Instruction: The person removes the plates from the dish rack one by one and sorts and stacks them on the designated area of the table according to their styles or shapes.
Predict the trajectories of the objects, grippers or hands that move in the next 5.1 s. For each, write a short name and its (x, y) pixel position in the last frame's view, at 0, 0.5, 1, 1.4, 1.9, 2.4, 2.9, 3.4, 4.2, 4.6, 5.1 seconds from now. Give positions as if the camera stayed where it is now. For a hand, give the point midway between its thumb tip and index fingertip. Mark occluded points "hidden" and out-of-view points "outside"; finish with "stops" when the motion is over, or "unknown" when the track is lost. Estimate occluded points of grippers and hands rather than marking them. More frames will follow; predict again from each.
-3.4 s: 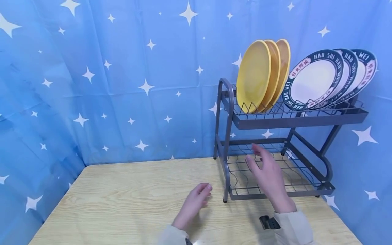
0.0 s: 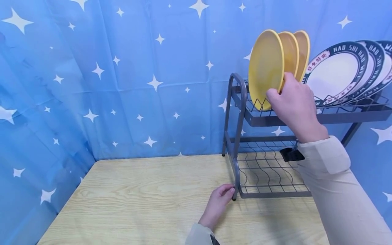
yellow plate: (266, 70) (266, 68) (272, 57) (284, 50) (306, 53) (307, 88) (281, 117) (254, 126) (237, 132) (226, 138) (217, 146)
left hand: (239, 188) (241, 188) (241, 189) (240, 187) (236, 185) (225, 181) (212, 177) (202, 171) (198, 158) (198, 158) (194, 159)
right hand: (281, 85) (285, 88) (292, 82) (300, 82) (304, 90) (303, 123) (282, 149) (268, 154) (258, 157) (252, 161) (247, 161)

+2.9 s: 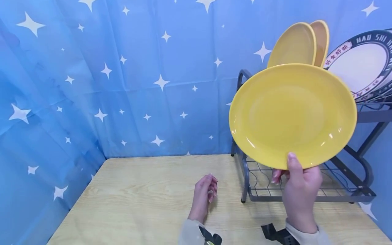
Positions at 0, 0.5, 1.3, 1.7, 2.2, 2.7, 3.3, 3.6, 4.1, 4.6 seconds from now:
yellow plate: (293, 116) (263, 126) (244, 133) (232, 140) (223, 148) (219, 158) (215, 160) (213, 160) (210, 160) (202, 159)
left hand: (219, 179) (208, 173) (201, 160) (202, 160) (197, 161) (191, 157) (187, 157) (184, 157) (180, 156) (174, 155)
right hand: (294, 152) (279, 157) (266, 160) (260, 164) (255, 164) (255, 160) (253, 158) (253, 157) (252, 156) (255, 154)

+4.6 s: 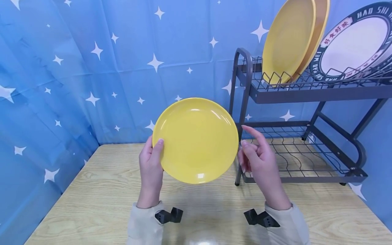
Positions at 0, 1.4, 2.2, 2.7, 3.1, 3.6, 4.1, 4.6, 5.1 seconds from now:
yellow plate: (195, 140) (173, 156) (167, 161) (169, 164) (166, 164) (164, 165) stops
yellow plate: (289, 42) (289, 42) (289, 42) (289, 42) (289, 42) (289, 42) (287, 40) (282, 40) (281, 39)
left hand: (166, 136) (155, 159) (150, 163) (152, 164) (151, 164) (148, 164) (146, 165) (147, 165) (148, 168)
right hand: (249, 134) (287, 124) (310, 86) (313, 61) (310, 51) (315, 43) (312, 45) (303, 45) (302, 51)

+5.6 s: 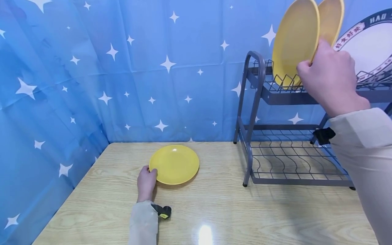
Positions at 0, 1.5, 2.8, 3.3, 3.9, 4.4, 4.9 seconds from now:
yellow plate: (295, 42) (322, 31) (339, 61) (313, 91) (286, 104) (262, 112) (236, 128)
left hand: (157, 169) (155, 168) (158, 144) (158, 137) (171, 140) (185, 143) (197, 145)
right hand: (315, 55) (334, 64) (349, 107) (315, 135) (297, 142) (282, 143) (265, 151)

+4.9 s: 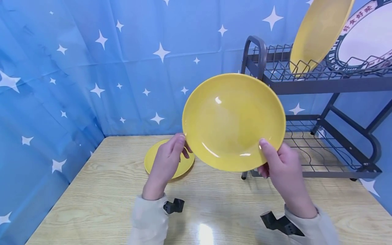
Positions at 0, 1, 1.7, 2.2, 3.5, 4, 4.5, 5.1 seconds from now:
yellow plate: (234, 122) (222, 130) (220, 130) (211, 128) (182, 126) (177, 134) (175, 143) (169, 144)
left hand: (193, 141) (196, 146) (194, 144) (186, 137) (166, 138) (163, 143) (161, 151) (157, 152)
right hand: (265, 147) (254, 149) (251, 148) (251, 143) (333, 99) (334, 57) (323, 46) (313, 37)

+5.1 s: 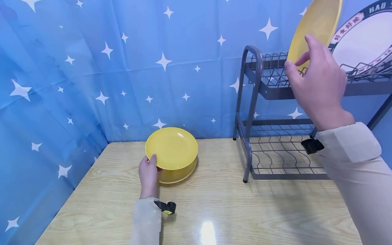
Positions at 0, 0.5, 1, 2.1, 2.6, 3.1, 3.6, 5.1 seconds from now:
yellow plate: (171, 148) (169, 152) (169, 155) (169, 158) stops
yellow plate: (314, 33) (314, 33) (311, 38) (310, 41) (309, 42) (309, 42) (308, 42) (313, 37)
left hand: (160, 155) (156, 158) (157, 161) (154, 164) (152, 164) (156, 167) (156, 169) (152, 153)
right hand: (304, 47) (326, 34) (332, 36) (327, 50) (327, 51) (327, 49) (327, 50) (339, 47)

